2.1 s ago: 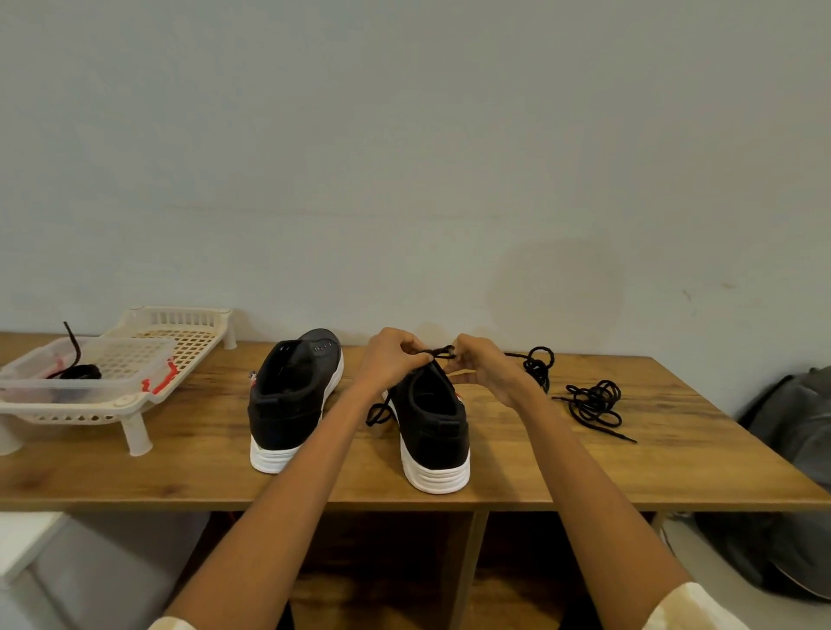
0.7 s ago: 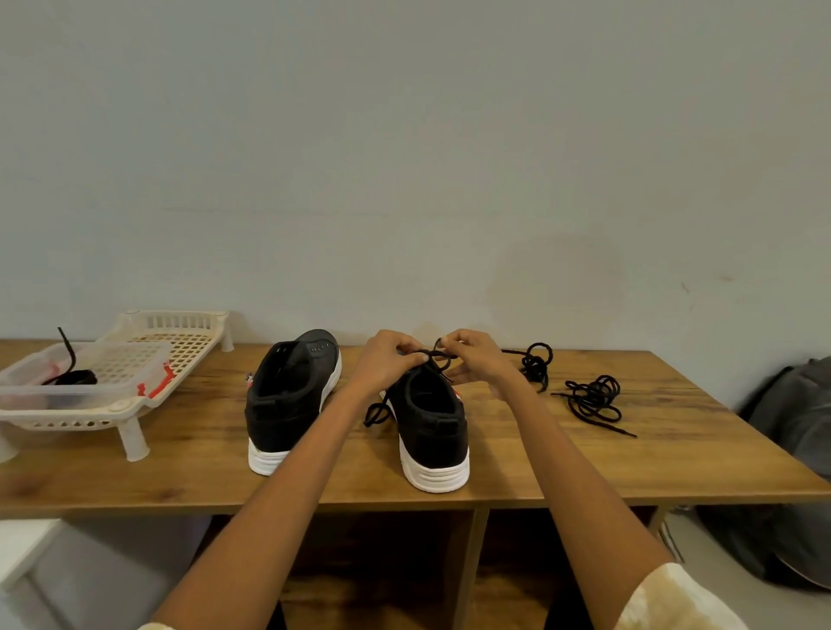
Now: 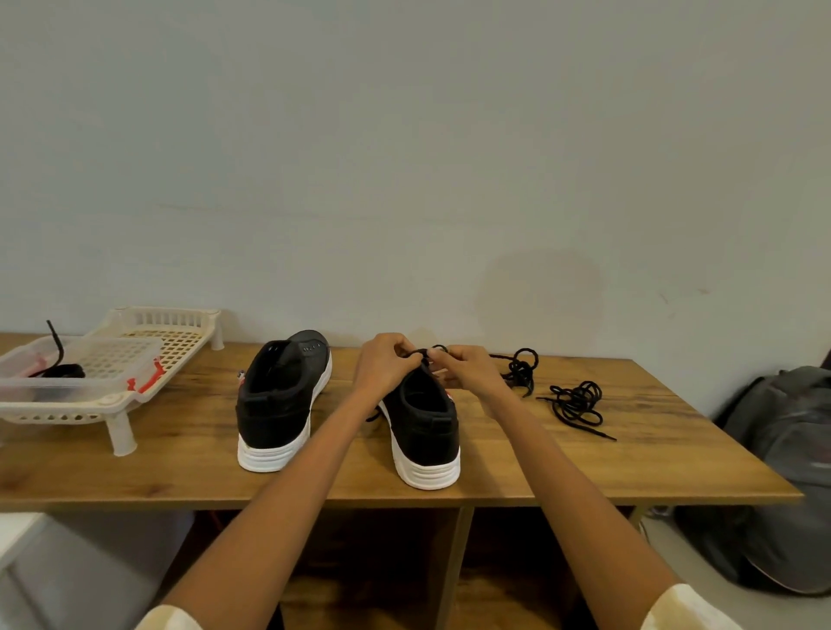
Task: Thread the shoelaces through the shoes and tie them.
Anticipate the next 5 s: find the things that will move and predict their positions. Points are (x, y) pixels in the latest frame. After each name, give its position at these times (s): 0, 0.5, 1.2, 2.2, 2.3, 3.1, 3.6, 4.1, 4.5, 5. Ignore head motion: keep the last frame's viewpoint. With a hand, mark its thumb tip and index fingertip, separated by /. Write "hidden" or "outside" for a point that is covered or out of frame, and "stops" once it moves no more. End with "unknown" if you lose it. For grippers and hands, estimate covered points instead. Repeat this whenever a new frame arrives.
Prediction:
black shoelace: (426, 355) (426, 358) (406, 351) (418, 356) (417, 355) (415, 354) (414, 355) (400, 357) stops
left hand: (419, 353)/(417, 356) (418, 353)/(420, 353) (392, 312)/(382, 345) (407, 360)/(410, 352) (408, 358)/(407, 353) (407, 351)/(411, 355) (413, 343)/(394, 333) (387, 375)/(396, 344) (401, 351)/(408, 348) (390, 334)/(398, 337)
right hand: (430, 349)/(425, 362) (434, 363)/(436, 364) (417, 359)/(411, 355) (417, 357)/(410, 356) (413, 359)/(409, 356) (412, 353)/(417, 351) (411, 355)/(407, 351) stops

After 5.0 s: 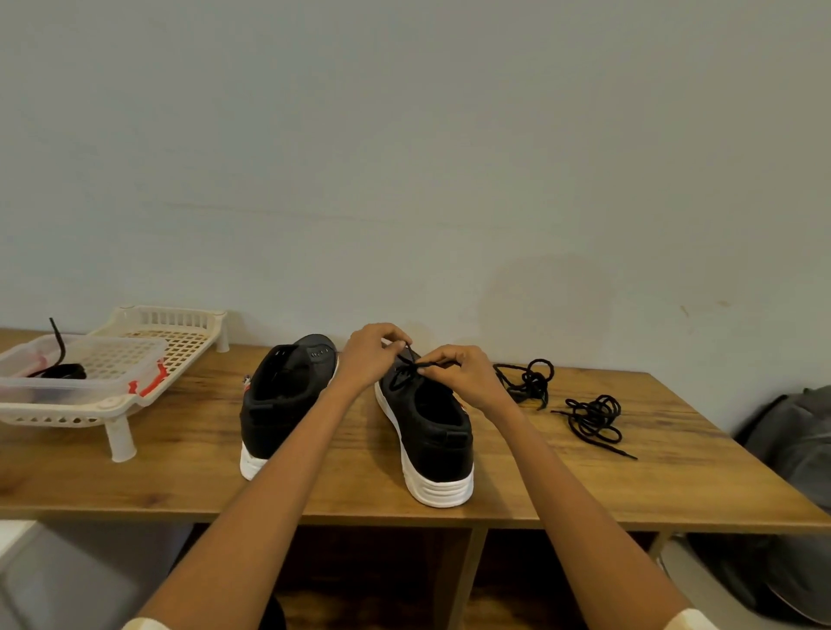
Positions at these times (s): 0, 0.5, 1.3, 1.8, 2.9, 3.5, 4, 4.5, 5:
left hand: (401, 341)/(409, 344) (411, 362)/(412, 360) (422, 366)/(420, 369) (422, 370)/(419, 370) (417, 362)/(414, 367) (413, 365)/(412, 371) (411, 372)/(404, 380) (402, 376)/(410, 374) (409, 373)/(415, 371)
right hand: (421, 368)/(415, 361) (421, 367)/(416, 360) (436, 368)/(431, 343) (436, 372)/(434, 378) (434, 361)/(434, 375) (430, 362)/(434, 376) (439, 374)/(449, 385) (435, 364)/(425, 377) (431, 370)/(429, 373)

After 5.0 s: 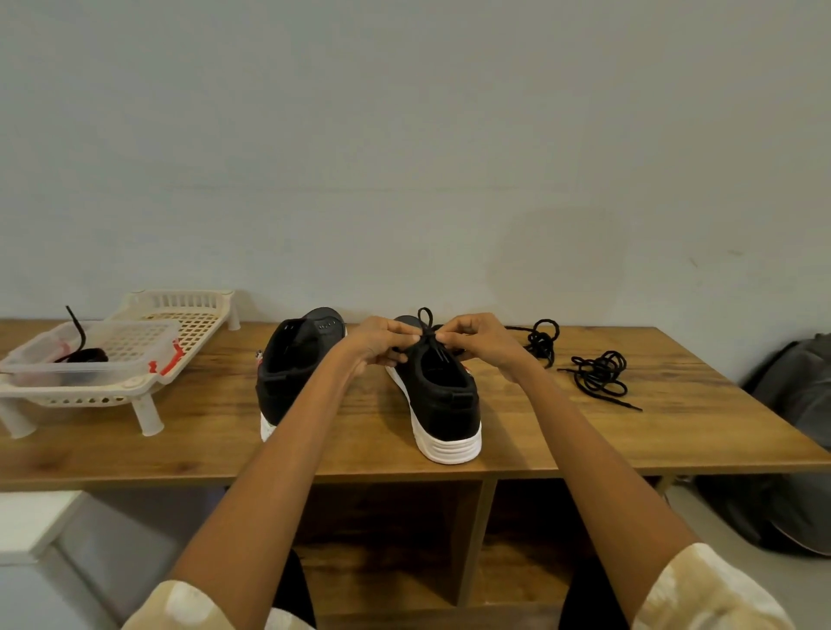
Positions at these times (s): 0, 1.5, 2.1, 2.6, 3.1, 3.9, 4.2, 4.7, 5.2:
black sneaker with white sole: (438, 392) (438, 392) (446, 375) (441, 371) stops
black sneaker with white sole: (295, 368) (295, 368) (295, 368) (295, 368) (298, 382) (341, 381) stops
black shoelace: (428, 331) (430, 336) (446, 327) (455, 323) stops
black shoelace: (84, 355) (84, 355) (84, 355) (84, 355) (84, 355) (87, 356) (103, 354) (245, 209) (386, 205)
left hand: (416, 340)/(421, 337) (411, 333)/(413, 337) (416, 307)/(406, 320) (359, 277)/(364, 271) (293, 329)/(289, 334) (81, 347)/(75, 336) (99, 358)/(95, 344) (253, 149)/(261, 149) (354, 244)/(362, 255)
right hand: (436, 336)/(434, 338) (442, 339)/(446, 349) (450, 341)/(450, 332) (422, 280)/(422, 283) (325, 333)/(320, 321) (116, 317)/(118, 323) (133, 325)/(126, 331) (212, 246)/(213, 257) (452, 129)/(438, 137)

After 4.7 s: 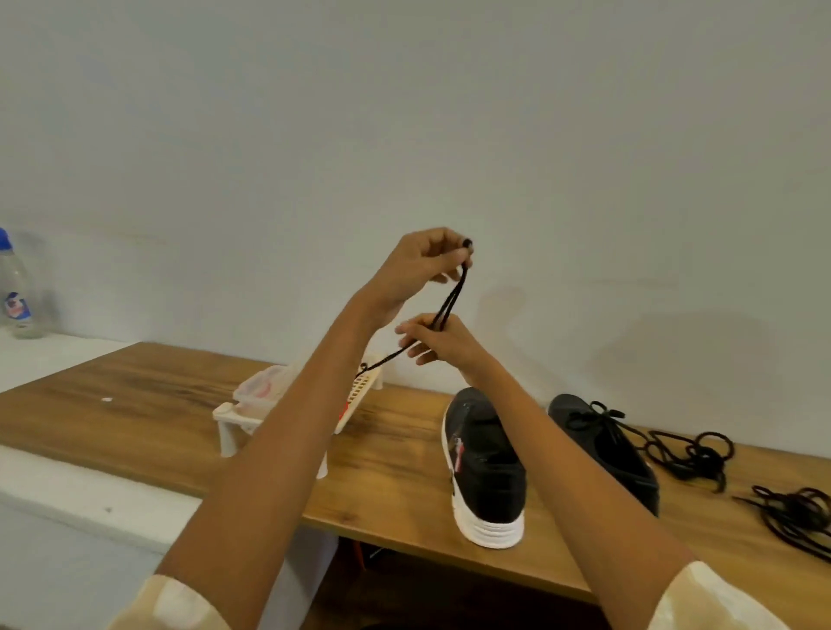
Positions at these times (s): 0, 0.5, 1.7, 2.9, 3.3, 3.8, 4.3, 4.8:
black shoelace: (448, 301) (561, 303) (545, 417) (547, 443) (542, 441) (539, 442) (547, 440) (535, 457)
left hand: (465, 255)/(472, 256) (518, 332)/(521, 342) (551, 340)/(551, 351) (538, 353)/(542, 355) (505, 359)/(515, 356) (493, 370)/(506, 364) (521, 352)/(523, 366) (490, 408)/(487, 410)
right hand: (403, 324)/(399, 332) (632, 240)/(620, 247) (536, 362)/(530, 344) (526, 376)/(519, 356) (575, 368)/(559, 363) (544, 374)/(545, 346) (528, 365)/(522, 361) (521, 399)/(518, 415)

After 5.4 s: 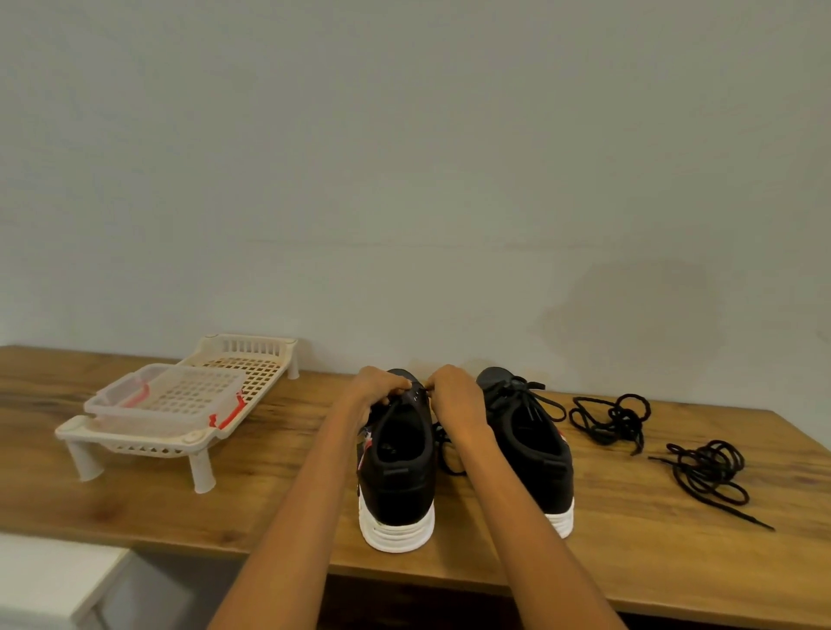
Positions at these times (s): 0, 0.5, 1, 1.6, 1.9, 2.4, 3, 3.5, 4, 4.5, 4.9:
black sneaker with white sole: (397, 462) (400, 464) (381, 478) (378, 478) (379, 477) (383, 471) (383, 471) (382, 476) (377, 475) stops
black shoelace: (445, 448) (453, 444) (452, 442) (380, 384) (380, 354) (424, 325) (450, 431) (450, 438) (444, 445) (443, 450) (445, 437)
left hand: (409, 383)/(403, 397) (410, 386)/(416, 389) (407, 390)/(409, 394) (321, 324)/(325, 324) (317, 290)/(324, 286) (372, 341)/(376, 345) (396, 368)/(399, 366) (399, 385)/(394, 375) (354, 391)/(355, 390) (360, 387)/(361, 390) (357, 354)/(364, 358)
right hand: (442, 388)/(434, 396) (430, 384)/(418, 371) (422, 382)/(403, 380) (392, 386)/(391, 391) (387, 389)/(395, 402) (436, 247)/(421, 239) (471, 366)/(452, 353) (403, 381)/(401, 382) (391, 387)/(386, 382) (382, 392)/(382, 382) (372, 374)/(375, 377)

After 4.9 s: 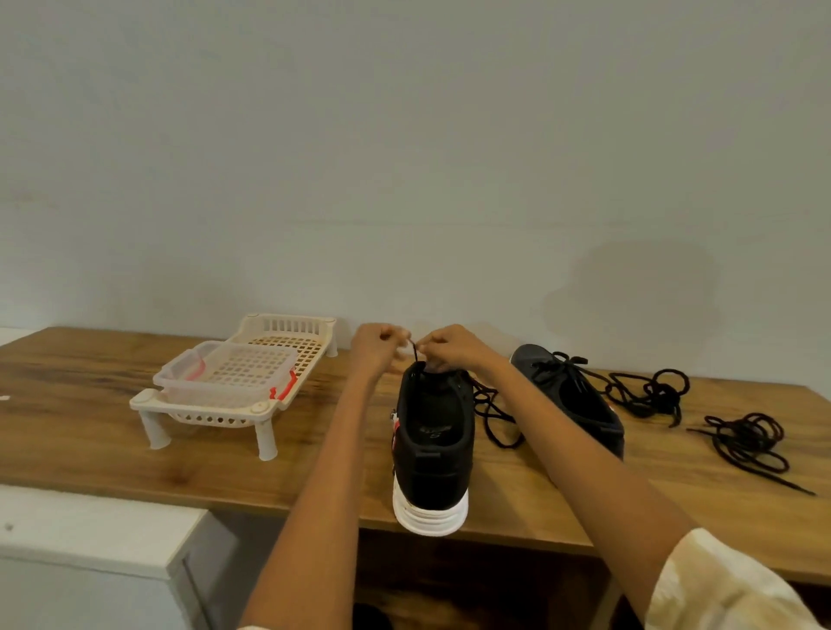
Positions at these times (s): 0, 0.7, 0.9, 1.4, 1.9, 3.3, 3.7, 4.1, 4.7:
black shoelace: (491, 409) (415, 351) (411, 346) (491, 420) (493, 326) (482, 240) (493, 219) (492, 299) (481, 424)
left hand: (404, 330)/(410, 334) (400, 303)/(399, 306) (405, 301)/(407, 303) (414, 367)/(410, 380) (403, 354)/(408, 364) outside/(450, 20) outside (431, 147)/(424, 148) (426, 366)/(425, 371)
right hand: (419, 350)/(419, 352) (426, 276)/(425, 279) (423, 348)/(419, 344) (460, 387)/(463, 388) (546, 267)/(536, 263) (486, 48)/(481, 48) outside (484, 135)/(510, 160) (459, 378)/(467, 394)

